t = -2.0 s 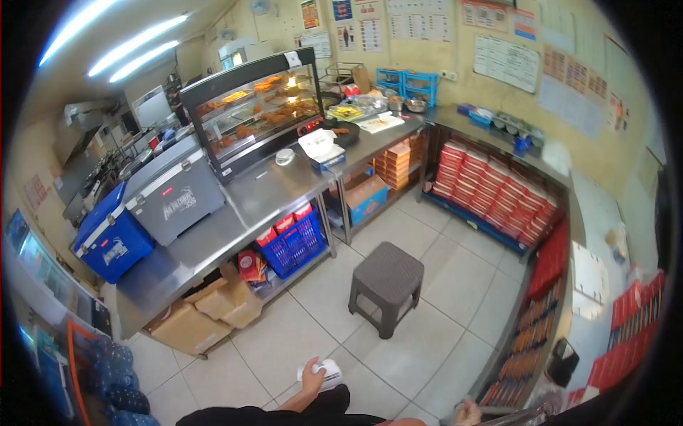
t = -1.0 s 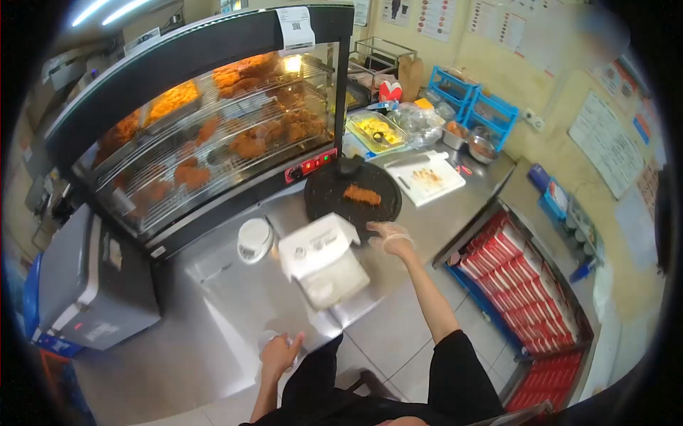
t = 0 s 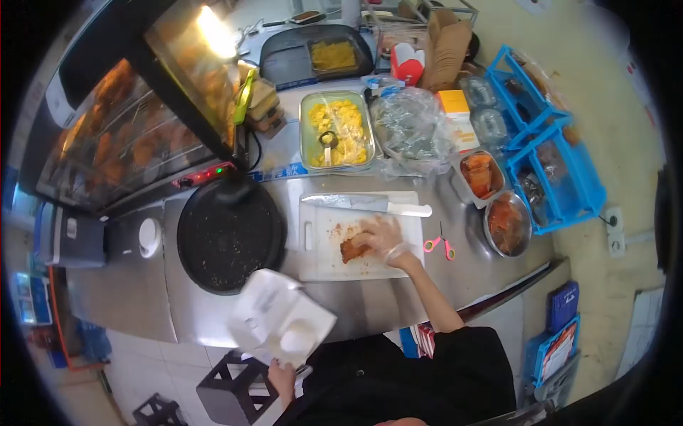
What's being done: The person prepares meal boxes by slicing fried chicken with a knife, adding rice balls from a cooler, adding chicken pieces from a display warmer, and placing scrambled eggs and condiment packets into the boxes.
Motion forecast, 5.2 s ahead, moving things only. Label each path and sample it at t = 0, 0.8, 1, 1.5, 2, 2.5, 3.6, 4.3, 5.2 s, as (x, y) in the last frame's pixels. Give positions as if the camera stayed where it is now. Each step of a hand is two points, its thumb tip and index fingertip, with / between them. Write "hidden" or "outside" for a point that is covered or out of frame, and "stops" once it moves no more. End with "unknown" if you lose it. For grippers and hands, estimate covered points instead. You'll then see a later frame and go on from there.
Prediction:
white paper order receipt: (223, 293) (392, 162) (386, 149) (377, 151) (409, 140) (416, 145) (228, 334) (279, 304) (290, 137)
white and blue meal box with rice: (283, 322) (348, 261) stops
fried chicken cutlet: (355, 248) (363, 229) (363, 229) (363, 229) (363, 229) (363, 229) (368, 227) (370, 282) (370, 282)
white-handled kitchen knife: (368, 204) (363, 231) (359, 233) (354, 232) (376, 221) (383, 227) (370, 173) stops
dark measuring scoop: (328, 143) (328, 143) (328, 143) (328, 143) (328, 143) (328, 143) (328, 143) (328, 143) (363, 83)
left hand: (287, 364)/(277, 359) (369, 194)/(378, 190) (367, 178)/(376, 170) (370, 177)/(381, 169) (394, 168)/(409, 160) (405, 169)/(418, 167) (233, 342)/(230, 331) (288, 321)/(280, 303) (309, 124)/(324, 132)
right hand: (367, 245)/(360, 237) (391, 248)/(402, 247) (384, 248)/(394, 245) (382, 245)/(390, 248) (408, 240)/(415, 240) (405, 244)/(414, 240) (345, 239)/(357, 225) (405, 223)/(408, 222) (339, 75)/(341, 61)

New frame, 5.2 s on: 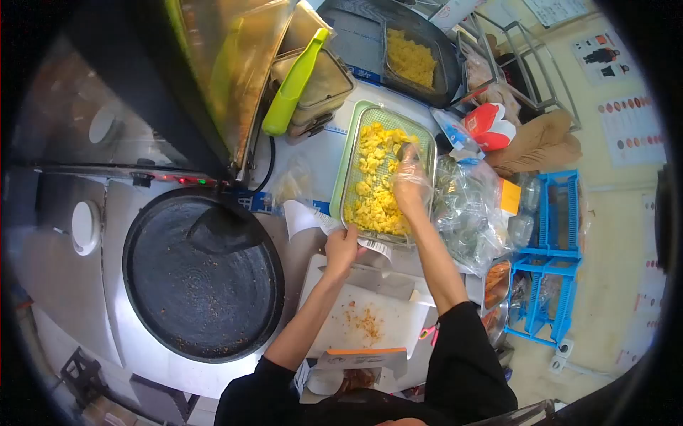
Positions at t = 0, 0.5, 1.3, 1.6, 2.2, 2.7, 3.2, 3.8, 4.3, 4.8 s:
white paper order receipt: (320, 224) (313, 223) (334, 328) (193, 409) outside (318, 268) (301, 296) (299, 351) (366, 340) outside
dark measuring scoop: (407, 155) (369, 204) (411, 205) (402, 364) (371, 369) (387, 152) (383, 161) (392, 186) (349, 331) (449, 202)
scoopful of scrambled egg: hidden hidden hidden (403, 369) (350, 373) stops
left hand: (352, 223)/(362, 235) (356, 223)/(364, 232) (328, 353)/(331, 330) outside/(177, 425) outside (332, 281)/(332, 249) (275, 303)/(288, 295) (262, 323)/(269, 308) (280, 361)/(343, 326) outside/(328, 415)
right hand: (407, 169)/(416, 149) (362, 216)/(383, 207) (420, 202)/(412, 216) (391, 383)/(394, 372) (373, 390)/(384, 368) (387, 166)/(398, 158) (382, 164)/(398, 154) (391, 196)/(393, 194) (331, 404)/(356, 375) (445, 238)/(459, 218)

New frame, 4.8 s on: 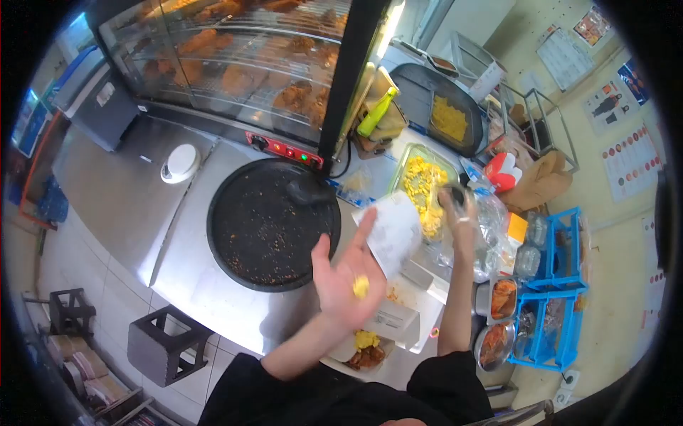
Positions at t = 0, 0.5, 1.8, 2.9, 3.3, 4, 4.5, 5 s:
white paper order receipt: (392, 229) hidden (195, 300) outside outside outside (425, 387) (458, 279)
white and blue meal box with rice: (370, 341) (370, 341) (370, 341) outside outside stops
fried chicken cutlet: (367, 357) (367, 357) (367, 357) outside outside stops
dark measuring scoop: (456, 196) hidden (424, 183) stops
scoopful of scrambled egg: (367, 340) (367, 340) (367, 340) outside outside stops
right hand: (447, 197)/(457, 192) (384, 199)/(394, 182) (404, 368)/(401, 361) outside outside outside (506, 273)/(505, 264) (495, 261)/(499, 260)

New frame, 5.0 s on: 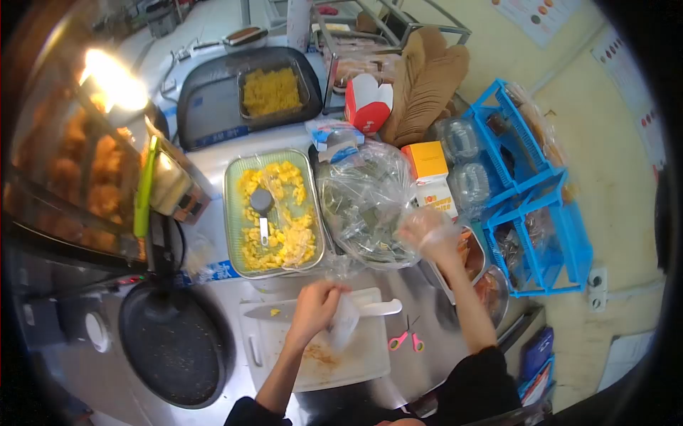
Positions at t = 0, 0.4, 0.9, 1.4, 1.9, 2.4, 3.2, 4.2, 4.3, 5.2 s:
white paper order receipt: (341, 319) (368, 278) (364, 270) (472, 396) outside outside (472, 331) (468, 319) (468, 321) outside
small clear packet of green condiment: hidden hidden hidden (480, 363) outside hidden hidden hidden hidden outside
left hand: (335, 289)/(344, 289) (371, 237)/(364, 239) (359, 236)/(359, 232) (491, 393)/(490, 384) outside outside (471, 349)/(473, 312) (466, 332)/(467, 300) (467, 332)/(468, 300) outside/(462, 408)
right hand: (406, 235)/(413, 227) (379, 224)/(379, 222) (397, 218)/(397, 211) (520, 370)/(513, 365) outside outside (516, 287)/(515, 287) (512, 270)/(515, 269) (513, 273)/(518, 270) outside

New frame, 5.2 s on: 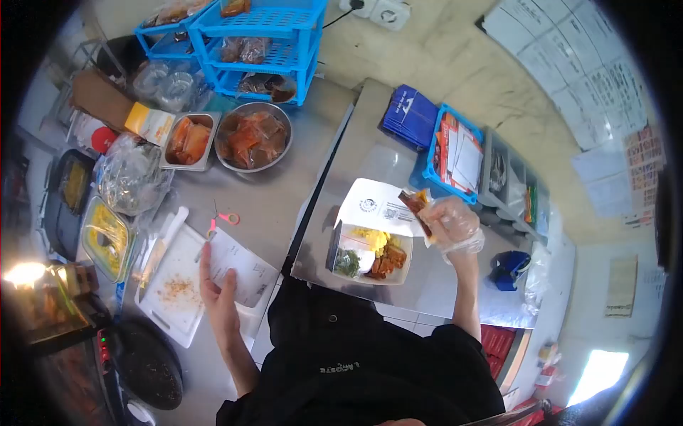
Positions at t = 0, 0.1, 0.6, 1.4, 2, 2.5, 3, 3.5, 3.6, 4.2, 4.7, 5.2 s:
white paper order receipt: (241, 273) (251, 276) (269, 299) (307, 281) (325, 284) (335, 302) hidden hidden hidden hidden hidden hidden
fried chicken cutlet: (388, 261) (388, 261) (397, 261) (409, 260) (408, 264) (399, 281) hidden hidden hidden hidden hidden hidden
scoopful of scrambled egg: (372, 239) (372, 239) (380, 240) (390, 242) (390, 240) (388, 246) hidden hidden hidden hidden hidden hidden
brown sauce packet: (418, 211) (420, 235) (358, 248) (355, 247) (358, 243) (357, 246) hidden hidden hidden hidden hidden hidden
left hand: (230, 272)/(209, 244) (248, 282)/(224, 253) (275, 308)/(247, 281) (312, 272)/(319, 247) (329, 270)/(331, 248) (329, 282)/(330, 253) (436, 416)/(450, 411) outside outside outside outside outside
right hand: (432, 213)/(438, 214) (431, 239)/(434, 239) (369, 249)/(366, 241) (428, 294)/(434, 288) (416, 334)/(421, 327) (420, 425)/(433, 407) outside outside outside outside outside outside

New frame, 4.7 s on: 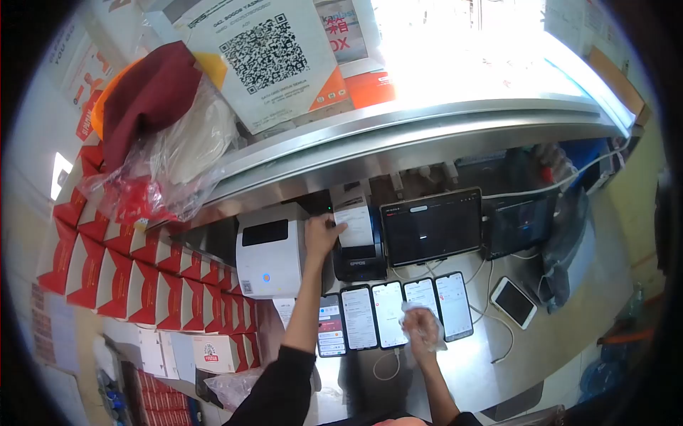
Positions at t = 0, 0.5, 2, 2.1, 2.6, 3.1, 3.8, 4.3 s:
white paper order receipt: (353, 224) (353, 237) outside (128, 422) (156, 390) (142, 401) outside hidden
red and white meal box: (218, 353) (218, 353) (218, 353) (218, 353) (212, 350) (163, 375) outside hidden
red and white meal box: hidden hidden hidden hidden hidden (200, 358) outside hidden
left hand: (347, 228)/(334, 226) (365, 273)/(361, 269) outside/(140, 422) (148, 425)/(135, 412) (178, 390)/(180, 379) (149, 392)/(157, 388) outside unknown
right hand: (405, 320)/(411, 311) (385, 252)/(395, 239) (137, 397)/(131, 393) (164, 386)/(162, 381) (191, 374)/(193, 372) (205, 372)/(204, 363) outside unknown

